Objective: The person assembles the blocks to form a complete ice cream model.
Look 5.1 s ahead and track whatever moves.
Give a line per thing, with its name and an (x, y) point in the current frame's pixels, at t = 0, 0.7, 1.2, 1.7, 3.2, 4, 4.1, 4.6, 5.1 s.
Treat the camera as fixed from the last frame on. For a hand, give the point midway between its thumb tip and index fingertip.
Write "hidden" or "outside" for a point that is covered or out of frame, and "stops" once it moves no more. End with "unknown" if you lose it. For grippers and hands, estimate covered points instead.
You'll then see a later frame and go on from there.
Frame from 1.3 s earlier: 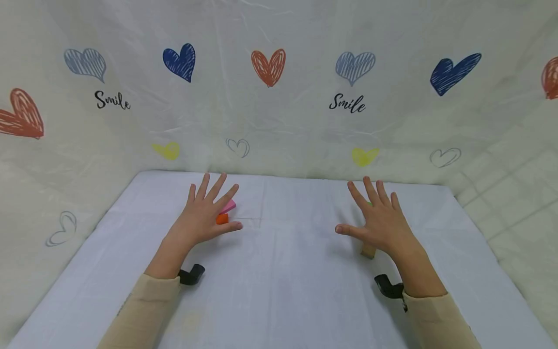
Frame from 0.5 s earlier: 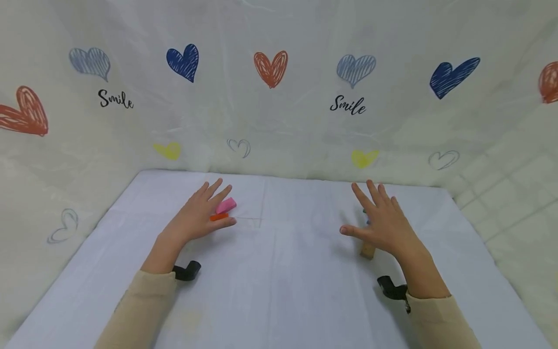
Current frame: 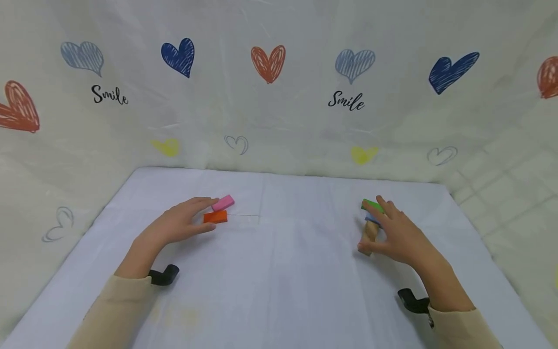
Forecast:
orange block: (215, 217) (216, 217) (217, 217) (222, 219) (241, 220) (250, 219) (251, 219) (257, 218) (260, 217)
plain wooden block: (369, 238) (367, 238) (367, 239) (364, 238) (341, 238) (329, 240) (327, 241) (322, 243) (313, 246)
left hand: (222, 215) (214, 223) (217, 221) (222, 222) (241, 223) (249, 222) (250, 222) (256, 221) (260, 220)
right hand: (368, 225) (373, 241) (374, 242) (370, 242) (348, 243) (335, 246) (333, 247) (328, 249) (318, 252)

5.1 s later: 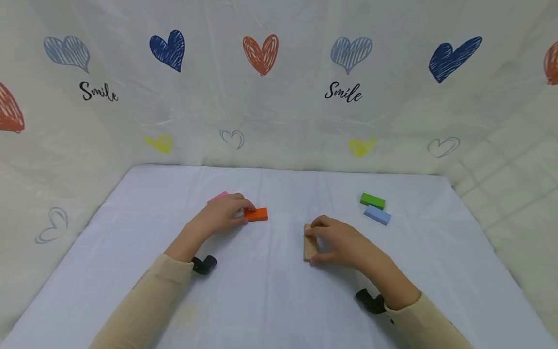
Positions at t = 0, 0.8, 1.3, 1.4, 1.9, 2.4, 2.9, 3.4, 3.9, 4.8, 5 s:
orange block: (256, 214) (266, 215) (273, 215) (274, 215) (282, 216) (288, 216) (290, 216) (292, 217) stops
plain wooden block: (310, 242) (300, 243) (295, 242) stops
left hand: (257, 217) (267, 217) (274, 217) (275, 217) (283, 217) (290, 217) (289, 219) (289, 221) stops
right hand: (316, 248) (306, 249) (300, 249) (299, 249) (300, 247) (306, 220) (308, 221) stops

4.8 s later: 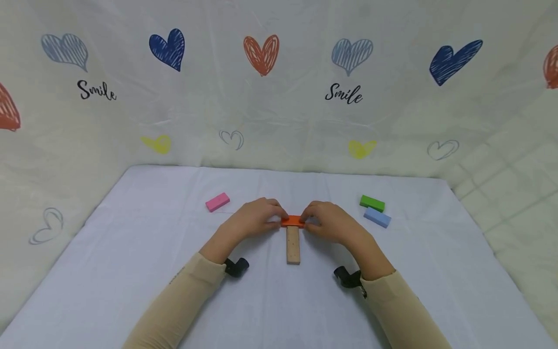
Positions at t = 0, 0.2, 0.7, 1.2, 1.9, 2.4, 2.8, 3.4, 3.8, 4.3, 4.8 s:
light blue block: (378, 217) (378, 217) (378, 217) (378, 217) (378, 217) (378, 217) (376, 219) (376, 218) (369, 216) (358, 214) (347, 213)

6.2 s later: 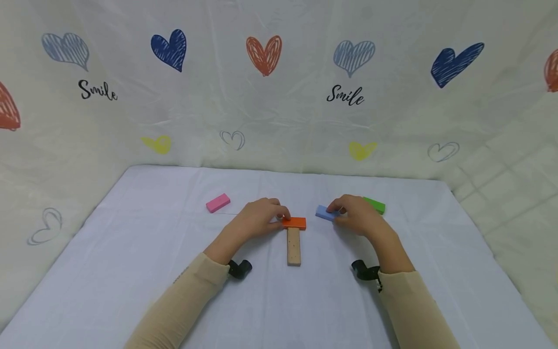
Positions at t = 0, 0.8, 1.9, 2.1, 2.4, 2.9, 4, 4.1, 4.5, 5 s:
light blue block: (328, 213) (318, 214) (302, 212) (300, 213) (297, 213) (296, 214) stops
right hand: (339, 217) (329, 214) (313, 213) (310, 213) (309, 214) (309, 215) (307, 216) (307, 215) (306, 213) (304, 224)

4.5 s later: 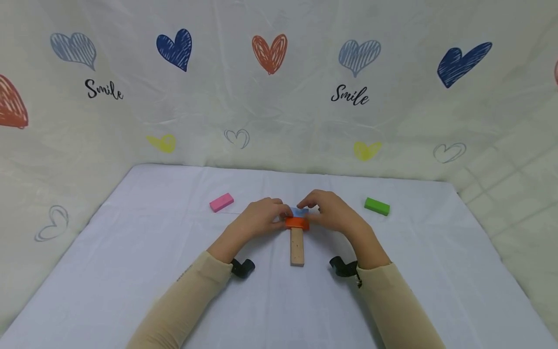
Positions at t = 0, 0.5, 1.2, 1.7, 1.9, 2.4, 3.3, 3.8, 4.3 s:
left hand: (296, 223) (296, 223) (266, 198) (237, 191) (234, 193) (226, 199) (228, 202) (233, 203) (238, 202)
right hand: (310, 213) (308, 224) stops

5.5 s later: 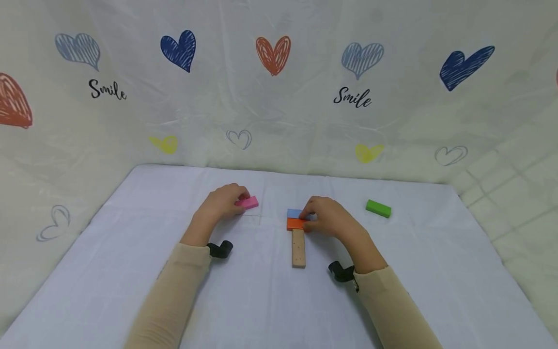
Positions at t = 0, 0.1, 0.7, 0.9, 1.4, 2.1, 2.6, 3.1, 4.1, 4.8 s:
pink block: (247, 204) (247, 203) (251, 203) (250, 203) (254, 204) (260, 205) (263, 205) (266, 205) (275, 207) (282, 206)
left hand: (252, 205) (253, 205) (257, 205) (257, 205) (260, 205) (268, 206) (271, 206) (274, 207) (283, 208) (288, 207)

